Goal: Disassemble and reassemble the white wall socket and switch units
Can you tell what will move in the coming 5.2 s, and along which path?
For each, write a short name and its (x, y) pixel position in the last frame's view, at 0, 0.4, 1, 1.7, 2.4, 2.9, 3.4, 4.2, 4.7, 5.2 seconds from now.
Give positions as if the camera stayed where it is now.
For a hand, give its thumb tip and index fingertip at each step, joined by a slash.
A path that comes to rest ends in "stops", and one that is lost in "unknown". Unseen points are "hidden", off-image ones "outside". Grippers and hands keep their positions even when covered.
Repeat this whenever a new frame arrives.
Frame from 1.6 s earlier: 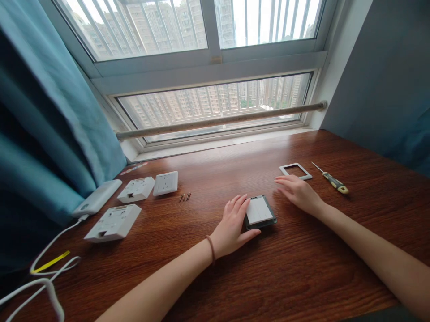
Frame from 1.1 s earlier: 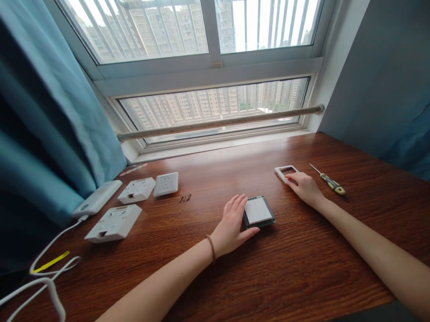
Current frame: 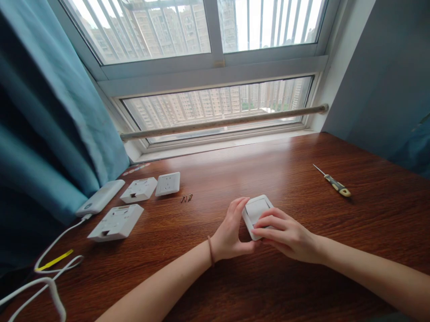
white square switch cover frame: (259, 215) (259, 213) (259, 214) (259, 213) (260, 213) (260, 213) (259, 213) (254, 218) (232, 218) (155, 216)
white rocker switch unit: (258, 212) (259, 213) (259, 214) (259, 213) (259, 213) (259, 212) (259, 213) (254, 217) (232, 217) (156, 216)
left hand: (258, 242)/(252, 201) (252, 236)/(248, 196) (253, 237)/(248, 195) (252, 235)/(247, 196) (260, 238)/(247, 196) (251, 215)/(240, 194) (247, 211)/(240, 195) (248, 213)/(244, 210) (224, 212)/(225, 209) (152, 214)/(148, 210)
right hand: (268, 240)/(254, 232) (271, 206)/(265, 196) (270, 209)/(265, 200) (270, 208)/(265, 201) (270, 208)/(265, 201) (269, 208)/(264, 204) (268, 208)/(262, 204) (265, 216)/(264, 214) (266, 221)/(261, 213) (266, 216)/(261, 209)

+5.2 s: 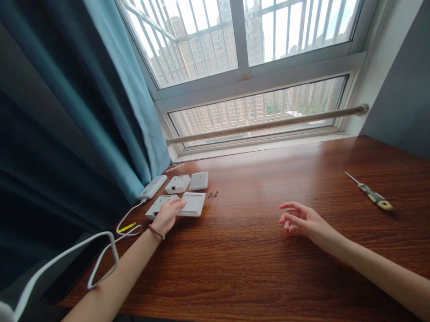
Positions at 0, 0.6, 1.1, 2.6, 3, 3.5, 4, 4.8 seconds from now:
yellow and gray screwdriver: (370, 193) (370, 193) (370, 193) (335, 182) (278, 227) (227, 194) (219, 193) (220, 193)
left hand: (188, 202)/(185, 199) (187, 201)/(183, 198) (188, 199)/(182, 198) (258, 226)/(264, 214) (276, 248)/(275, 240) (229, 201)/(226, 204) (221, 200)/(220, 201) (223, 201)/(220, 198)
right hand: (284, 214)/(281, 209) (285, 214)/(281, 208) (284, 215)/(281, 209) (333, 180)/(332, 176) (279, 228)/(284, 225) (288, 207)/(286, 202) stops

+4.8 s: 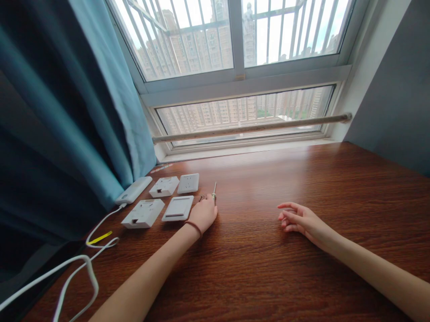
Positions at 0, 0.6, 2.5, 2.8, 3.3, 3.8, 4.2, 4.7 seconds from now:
left hand: (215, 206)/(211, 202) (219, 202)/(212, 192) (275, 245)/(273, 232) (274, 241)/(272, 229) (268, 242)/(267, 225) unknown
right hand: (283, 212)/(280, 208) (282, 215)/(285, 216) (257, 279)/(242, 249) stops

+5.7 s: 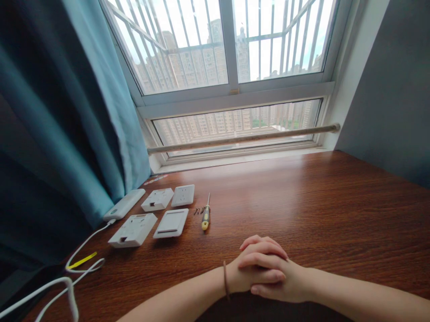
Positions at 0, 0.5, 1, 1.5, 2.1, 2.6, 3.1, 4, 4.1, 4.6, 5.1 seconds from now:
yellow and gray screwdriver: (206, 215) (206, 215) (206, 215) (206, 215) (206, 215) (206, 215) (206, 215) (206, 215) (208, 204) (238, 210) (263, 224)
left hand: (260, 242)/(246, 235) (262, 242)/(245, 233) (263, 240)/(247, 235) (260, 238)/(251, 234) (260, 248)/(249, 234) (268, 247)/(264, 235) (284, 278)/(286, 252) (213, 211)/(206, 215) (212, 214)/(207, 215) (240, 217)/(234, 228) (268, 244)/(272, 251)
right hand: (255, 302)/(239, 268) (256, 303)/(239, 268) (256, 305)/(239, 268) (256, 303)/(239, 268) (255, 302)/(239, 267) (255, 302)/(239, 267) (256, 296)/(243, 250) (262, 251)/(250, 229) (261, 251)/(250, 230) (259, 245)/(251, 235) (263, 227)/(262, 239)

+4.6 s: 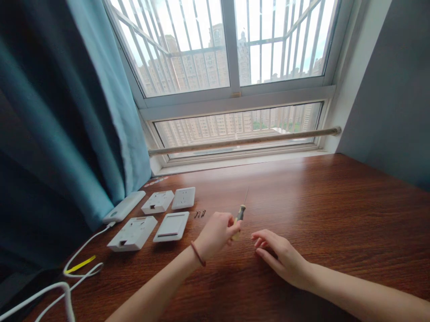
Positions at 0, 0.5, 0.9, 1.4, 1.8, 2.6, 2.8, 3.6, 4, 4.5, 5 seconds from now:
yellow and gray screwdriver: (241, 215) (266, 230) (307, 192) (328, 204) (327, 206) (328, 207) (327, 207) (337, 215) stops
left hand: (241, 221)/(236, 232) (271, 249)/(275, 256) (275, 259)/(273, 273) (274, 259)/(273, 272) (274, 259)/(273, 272) (272, 260)/(272, 273) (272, 260)/(272, 272) (190, 225)/(194, 220) (159, 222)/(159, 219) (162, 225)/(161, 222) (166, 230)/(164, 223)
right hand: (262, 250)/(253, 240) (266, 232)/(265, 244) (308, 197)/(306, 196) (332, 208)/(334, 207) (332, 209)/(334, 208) (331, 209)/(334, 208) (331, 209)/(334, 207) (300, 208)/(300, 199) (210, 251)/(213, 240) (184, 241)/(190, 223) (184, 239)/(188, 226)

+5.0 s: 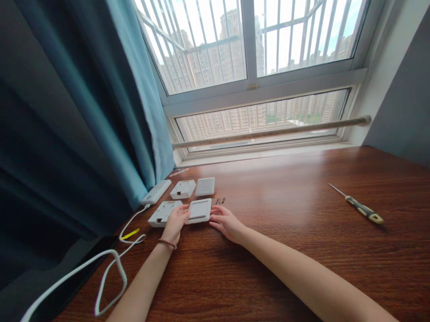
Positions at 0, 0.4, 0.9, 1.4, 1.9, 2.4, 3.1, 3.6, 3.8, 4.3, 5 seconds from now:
white square switch cover frame: (199, 211) (205, 211) (255, 210) (287, 207) (281, 214) (281, 215) (281, 215) (281, 215) (281, 215) (281, 211) (284, 212)
white rocker switch unit: (199, 210) (205, 210) (255, 210) (287, 206) (281, 213) stops
yellow and gray screwdriver: (359, 206) (359, 206) (359, 206) (359, 206) (359, 206) (359, 206) (346, 196) (327, 204) (326, 205) (327, 203) (330, 202)
left hand: (192, 211)/(190, 206) (199, 210)/(195, 203) (236, 212)/(235, 200) (267, 205)/(266, 199) (265, 206)/(264, 204) (263, 209)/(264, 206) (291, 229)/(281, 199) (290, 234)/(286, 210) (289, 234)/(285, 210) (288, 228)/(282, 203) (290, 230)/(282, 198)
right hand: (210, 218)/(212, 208) (212, 209)/(211, 209) (265, 201)/(260, 207) (297, 200)/(292, 206) (295, 207)/(290, 212) (297, 206)/(293, 213) (342, 199)/(341, 198) (330, 207)/(320, 206) (329, 208)/(319, 206) (329, 207)/(321, 205) (328, 204)/(330, 204)

